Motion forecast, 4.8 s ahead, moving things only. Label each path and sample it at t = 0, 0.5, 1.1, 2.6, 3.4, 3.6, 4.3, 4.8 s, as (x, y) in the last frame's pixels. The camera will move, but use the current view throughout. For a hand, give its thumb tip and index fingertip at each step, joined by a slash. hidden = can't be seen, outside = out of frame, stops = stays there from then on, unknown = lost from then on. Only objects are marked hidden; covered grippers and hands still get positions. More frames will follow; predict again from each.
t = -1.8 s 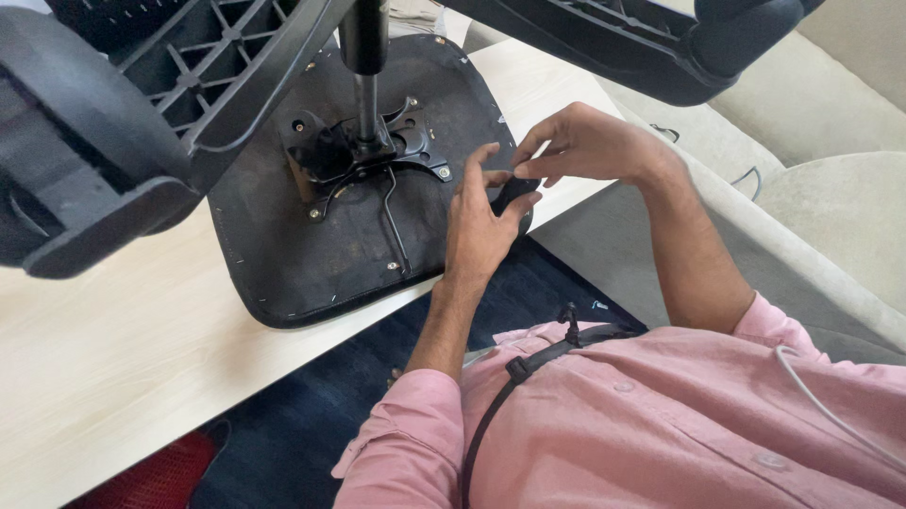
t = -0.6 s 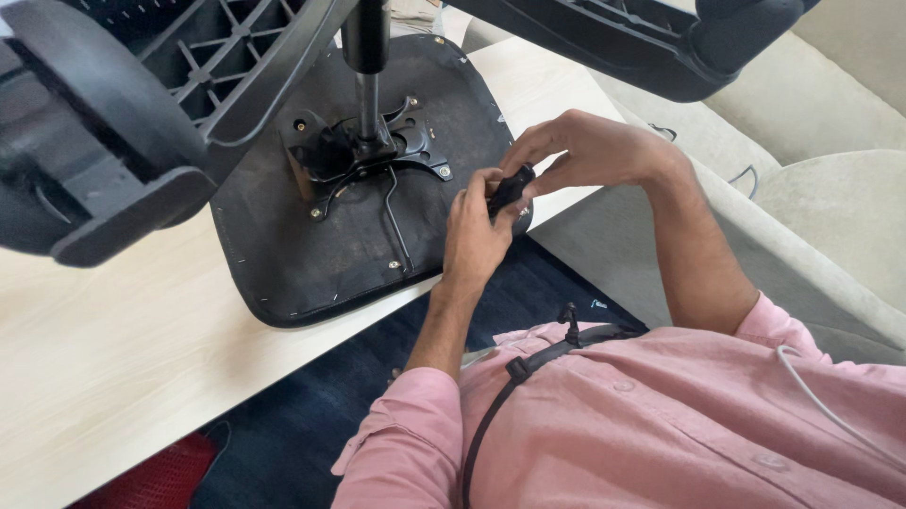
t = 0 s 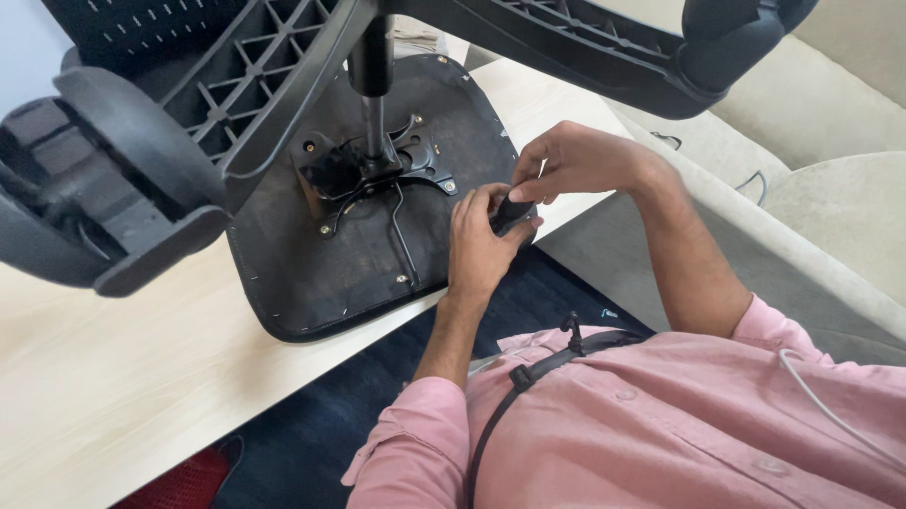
left hand: (535, 224)/(505, 194) (531, 223)/(507, 194) (541, 222)/(508, 189) (532, 219)/(506, 186) (535, 222)/(503, 191) (526, 212)/(496, 182) (523, 210)/(493, 171) (529, 217)/(483, 168)
right hand: (526, 198)/(526, 187) (530, 207)/(512, 179) (537, 214)/(522, 197) (525, 220)/(504, 203) (520, 208)/(515, 190) (515, 214)/(498, 193) (516, 212)/(499, 188) (518, 219)/(510, 193)

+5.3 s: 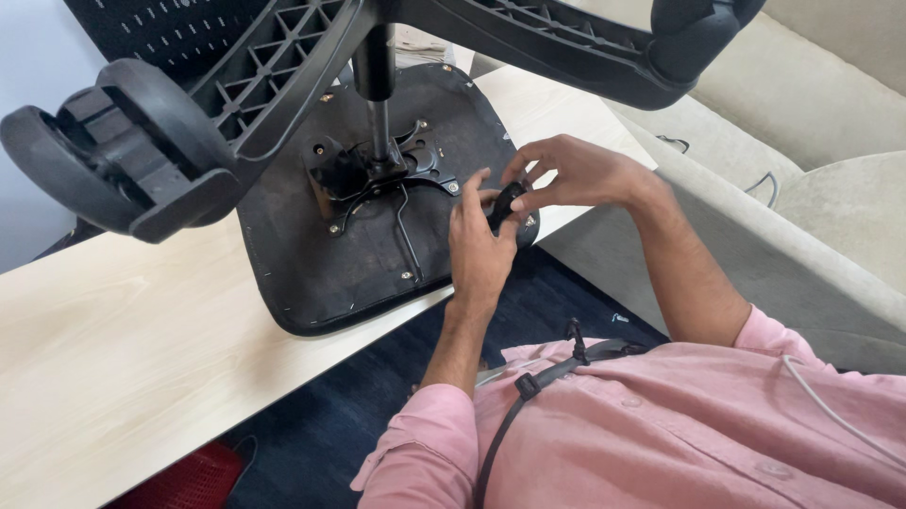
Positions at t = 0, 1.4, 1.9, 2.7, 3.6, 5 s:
left hand: (525, 216)/(487, 170) (535, 219)/(500, 196) (530, 218)/(496, 198) (520, 208)/(493, 185) (527, 211)/(493, 179) (529, 212)/(501, 185)
right hand: (520, 214)/(515, 182) (521, 197)/(518, 185) (516, 200)/(504, 183) (510, 212)/(496, 187) (516, 197)/(508, 177) (518, 195)/(506, 177)

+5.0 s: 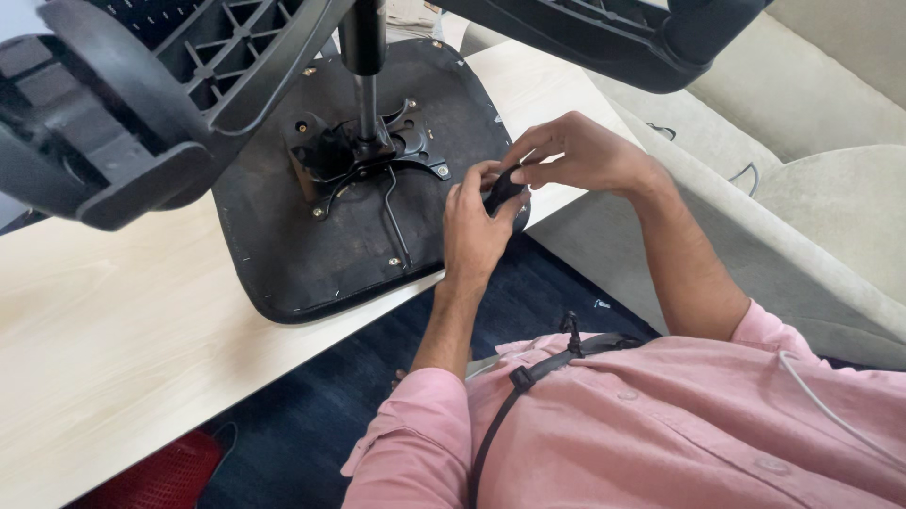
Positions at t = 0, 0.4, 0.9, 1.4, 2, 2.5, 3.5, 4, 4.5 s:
left hand: (528, 199)/(499, 169) (528, 196)/(488, 150) (528, 197)/(490, 150) (529, 203)/(490, 160) (527, 202)/(490, 149) (524, 203)/(490, 169) (529, 202)/(490, 152) (527, 199)/(487, 154) (521, 191)/(487, 145)

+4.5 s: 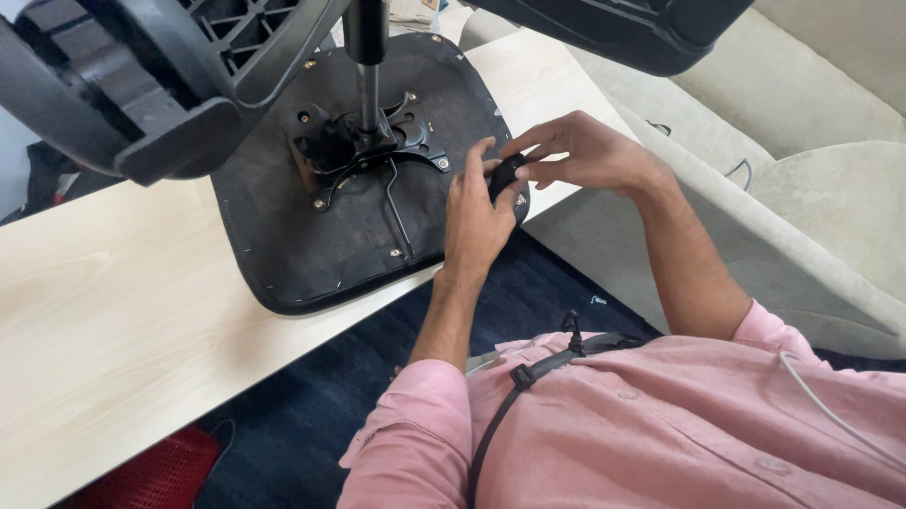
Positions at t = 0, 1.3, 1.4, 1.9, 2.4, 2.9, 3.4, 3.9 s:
left hand: (522, 186)/(489, 140) (526, 200)/(486, 160) (522, 196)/(496, 175) (514, 200)/(501, 185) (508, 199)/(499, 184) (505, 199)/(498, 190) (467, 217)/(465, 215) (467, 217)/(463, 215)
right hand: (519, 173)/(506, 150) (518, 182)/(515, 162) (513, 180)/(521, 160) (510, 194)/(496, 173) (510, 199)/(490, 184) (504, 190)/(500, 172) (506, 175)/(503, 164) (504, 190)/(482, 162)

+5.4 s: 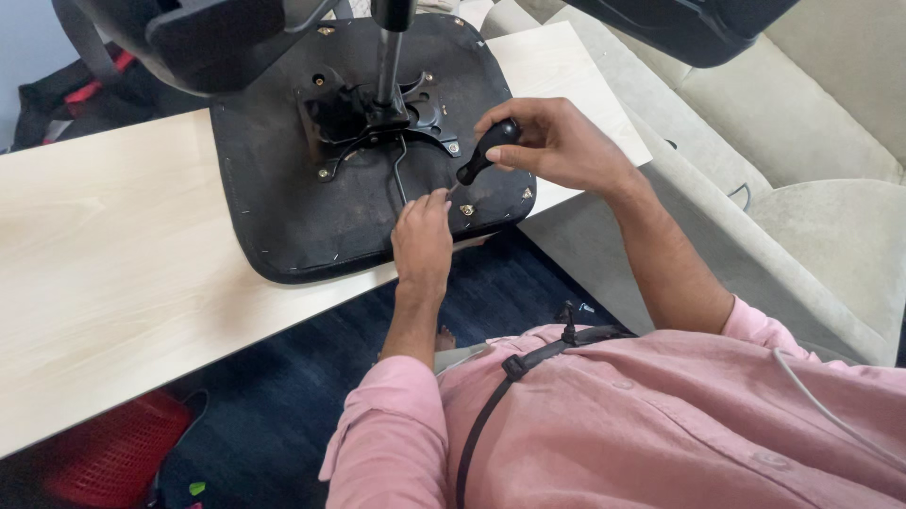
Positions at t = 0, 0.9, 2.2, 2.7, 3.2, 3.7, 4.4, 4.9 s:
black-handled screwdriver: (486, 151) (436, 204) (439, 191) (444, 182) (446, 189) (456, 184) (453, 189) (451, 193)
left hand: (444, 203)/(441, 195) (411, 234)/(406, 231) (409, 222)/(413, 217) (423, 220)/(417, 219) (418, 211)/(419, 212) (428, 222)/(423, 198) (472, 195)/(453, 174) (479, 197)/(450, 164)
right hand: (489, 159)/(478, 133) (443, 214)/(424, 184) (444, 199)/(428, 164) (443, 190)/(448, 163) (443, 180)/(470, 172) (450, 168)/(473, 162) (442, 193)/(429, 161) (449, 198)/(434, 184)

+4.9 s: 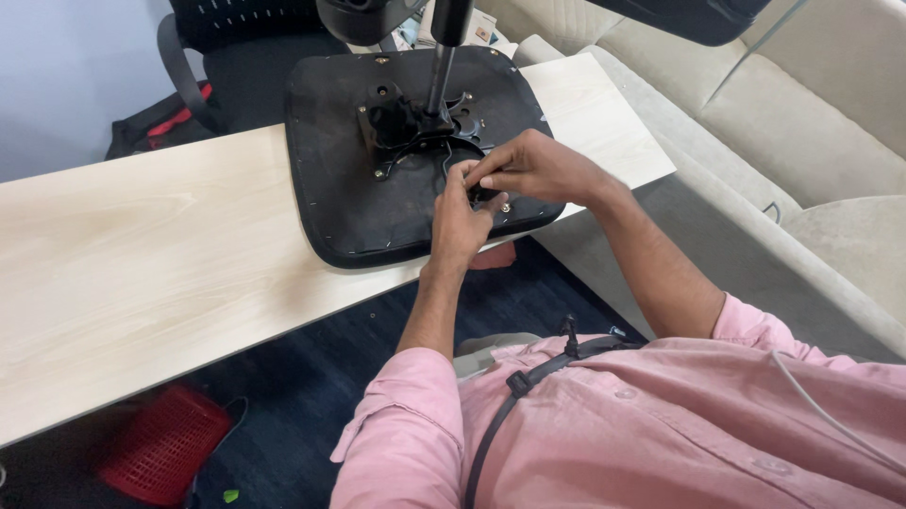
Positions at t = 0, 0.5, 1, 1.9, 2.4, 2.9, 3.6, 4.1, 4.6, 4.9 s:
left hand: (506, 197)/(480, 169) (509, 201)/(465, 153) (494, 195)/(461, 146) (495, 194)/(471, 164) (489, 197)/(463, 183) (491, 188)/(472, 166) (491, 186)/(472, 167) (494, 195)/(463, 162) (493, 196)/(465, 180) (499, 203)/(462, 167)
right hand: (480, 187)/(466, 177) (485, 177)/(492, 170) (478, 181)/(469, 164) (483, 181)/(475, 163) (482, 181)/(487, 165) (478, 185)/(462, 165) (475, 186)/(460, 160) (481, 177)/(477, 160) (477, 169)/(487, 170) (482, 170)/(486, 166)

